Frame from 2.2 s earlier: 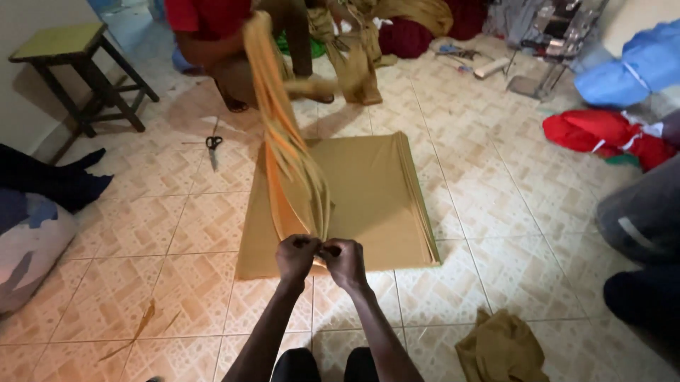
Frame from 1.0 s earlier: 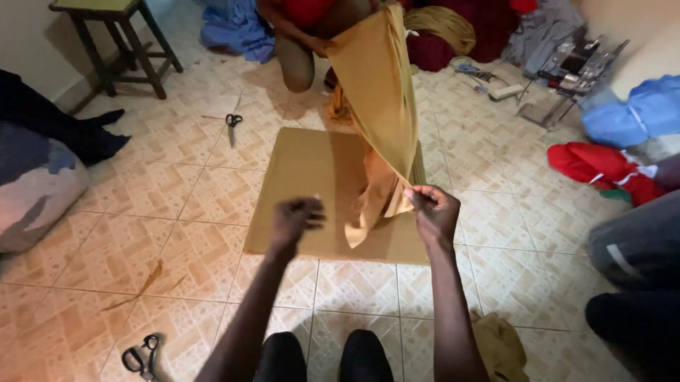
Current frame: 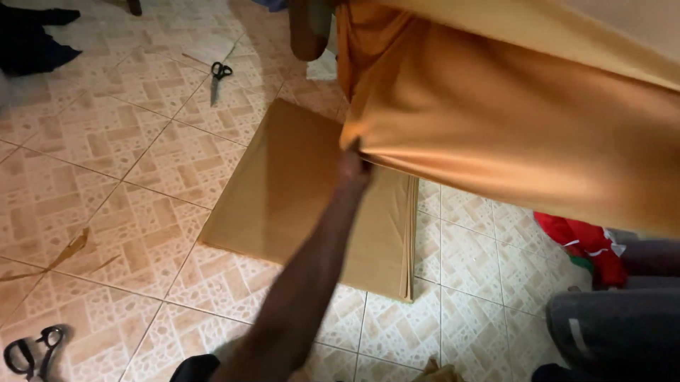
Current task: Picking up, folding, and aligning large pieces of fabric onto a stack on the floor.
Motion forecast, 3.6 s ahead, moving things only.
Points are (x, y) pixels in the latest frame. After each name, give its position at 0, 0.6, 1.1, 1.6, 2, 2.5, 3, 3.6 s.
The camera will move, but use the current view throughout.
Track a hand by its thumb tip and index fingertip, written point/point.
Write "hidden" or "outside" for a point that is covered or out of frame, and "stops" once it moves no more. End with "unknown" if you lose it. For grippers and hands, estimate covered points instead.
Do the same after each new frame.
large mustard-tan fabric sheet: (499, 106) (346, 152) (377, 168) (338, 169) (367, 179) (374, 169) (397, 178) (407, 190)
left hand: (357, 124)/(362, 133) (399, 281)/(396, 285) (279, 176)/(281, 180) (305, 259)/(332, 259) (280, 184)/(266, 196) (326, 210)/(313, 219) (355, 256)/(334, 270) (366, 273)/(363, 293)
right hand: (650, 218)/(638, 206) (420, 194)/(423, 200) (476, 214)/(487, 211) (375, 213)/(376, 220) (425, 238)/(428, 244) (429, 254)/(434, 257) (380, 277)/(386, 274) (354, 291)/(361, 290)

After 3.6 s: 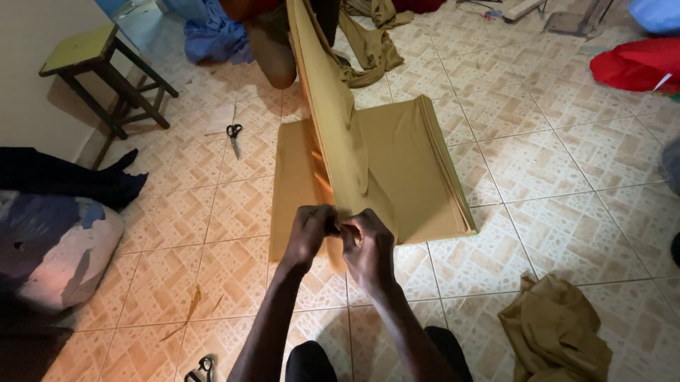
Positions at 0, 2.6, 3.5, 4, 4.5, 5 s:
large mustard-tan fabric sheet: (335, 127) (281, 138) (352, 211) (352, 220) (351, 225) (349, 227)
left hand: (339, 208)/(345, 224) (167, 219)/(161, 213) (271, 256)/(269, 256) (269, 259)/(268, 258) stops
right hand: (341, 227)/(343, 223) (474, 193)/(475, 192) (456, 215)/(460, 218) (455, 217)/(460, 219) (464, 221)/(469, 225) (456, 223)/(462, 225)

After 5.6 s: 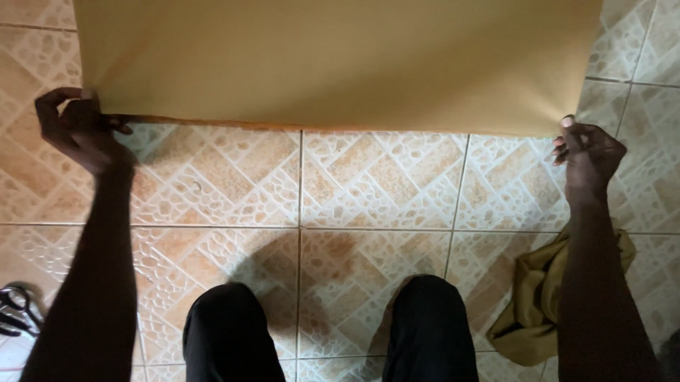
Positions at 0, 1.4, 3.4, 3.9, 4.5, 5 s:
large mustard-tan fabric sheet: (335, 58) outside outside outside outside outside
left hand: (91, 100)/(85, 103) (395, 39)/outside (406, 19)/outside (391, 31)/outside (406, 20)/outside outside
right hand: (565, 117)/(563, 129) (578, 124)/(565, 133) unknown

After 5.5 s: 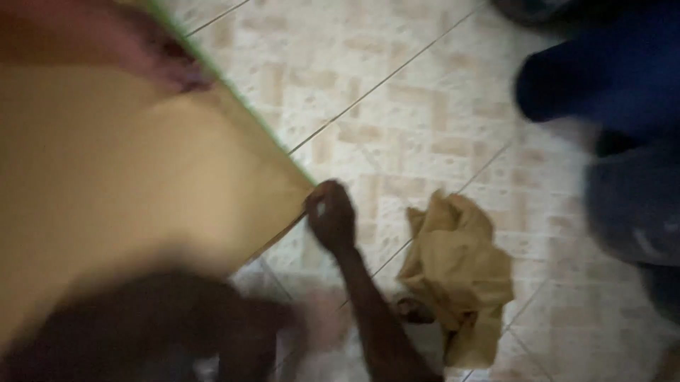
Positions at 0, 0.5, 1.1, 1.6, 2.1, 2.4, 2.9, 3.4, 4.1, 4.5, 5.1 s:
large mustard-tan fabric sheet: (117, 175) (55, 200) (87, 193) (100, 196) (100, 197) (96, 201) (58, 194) (21, 205) (20, 237) (17, 244) (7, 220)
left hand: (298, 175)/(291, 167) (276, 198)/(276, 190) (303, 174)/(290, 193) (299, 177)/(287, 185) (298, 177)/(286, 191) (299, 177)/(280, 195) (283, 183)/(270, 200) (283, 186)/(273, 198) (283, 186)/(272, 197) (283, 188)/(276, 196) (286, 197)/(277, 196)
right hand: (311, 200)/(316, 203) (311, 188)/(319, 176) (308, 208)/(305, 194) (325, 191)/(325, 184) (313, 194)/(316, 188) (302, 200)/(306, 186) (324, 188)/(328, 184) (296, 196)/(294, 193) (297, 198)/(290, 193) (300, 195)/(288, 187) (290, 195)/(298, 189)

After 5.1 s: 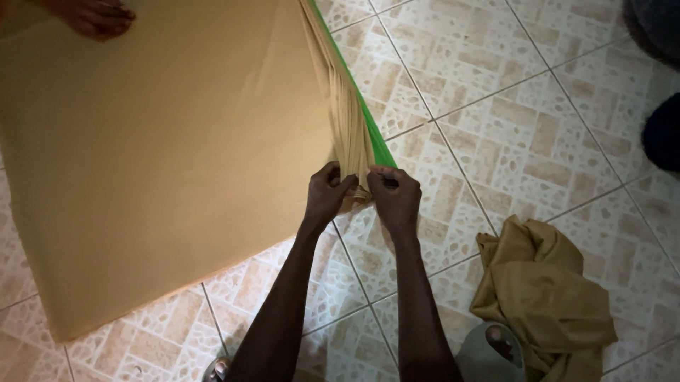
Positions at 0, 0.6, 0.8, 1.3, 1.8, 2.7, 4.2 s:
large mustard-tan fabric sheet: (170, 138) (166, 132) (166, 129) (176, 124) (179, 135) (180, 139) (174, 143)
right hand: (367, 173)/(374, 172) (375, 178)/(378, 171) (383, 179)/(381, 173) (369, 182)/(390, 165) (395, 186)/(407, 171) (378, 182)/(380, 163) (353, 186)/(365, 174)

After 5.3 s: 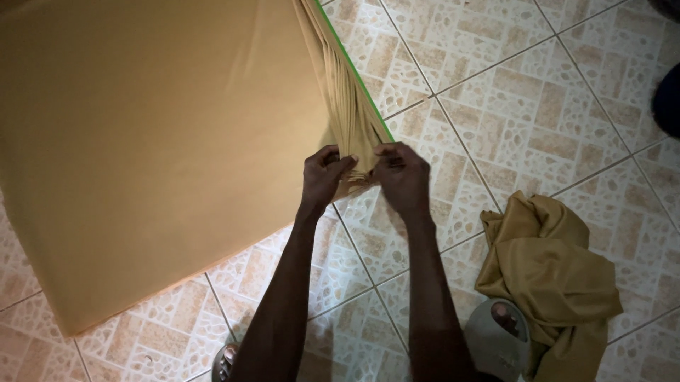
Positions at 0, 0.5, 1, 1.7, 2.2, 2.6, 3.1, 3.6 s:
left hand: (356, 159)/(349, 159) (354, 160)/(350, 158) (351, 156)/(348, 153) (355, 160)/(349, 157) (347, 152)/(347, 155) (351, 159)/(349, 152) (355, 161)/(347, 151) (345, 151)/(347, 153)
right hand: (380, 161)/(377, 151) (371, 163)/(374, 152) (358, 167)/(366, 167) (399, 161)/(396, 151) (359, 165)/(362, 150) (362, 160)/(359, 155) (395, 159)/(395, 148) (363, 159)/(360, 149)

